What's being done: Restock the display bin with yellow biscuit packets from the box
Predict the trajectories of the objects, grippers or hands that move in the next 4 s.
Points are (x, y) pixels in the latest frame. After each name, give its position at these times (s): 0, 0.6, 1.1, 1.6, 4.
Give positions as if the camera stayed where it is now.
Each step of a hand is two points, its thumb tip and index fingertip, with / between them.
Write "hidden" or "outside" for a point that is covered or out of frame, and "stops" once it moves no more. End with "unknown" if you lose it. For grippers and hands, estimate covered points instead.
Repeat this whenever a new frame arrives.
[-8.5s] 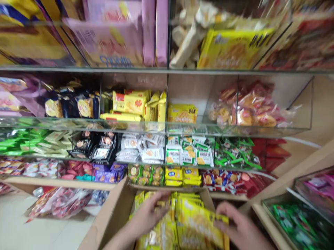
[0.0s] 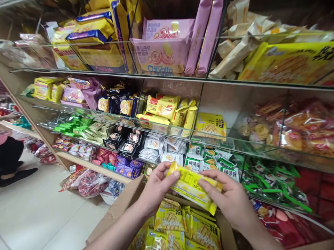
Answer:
yellow waffle biscuit packet: (194, 187) (183, 214) (183, 194) (195, 219) (205, 125)
left hand: (178, 172)/(175, 170) (180, 188)/(179, 190) (183, 187)/(188, 180) (196, 204)/(201, 190) unknown

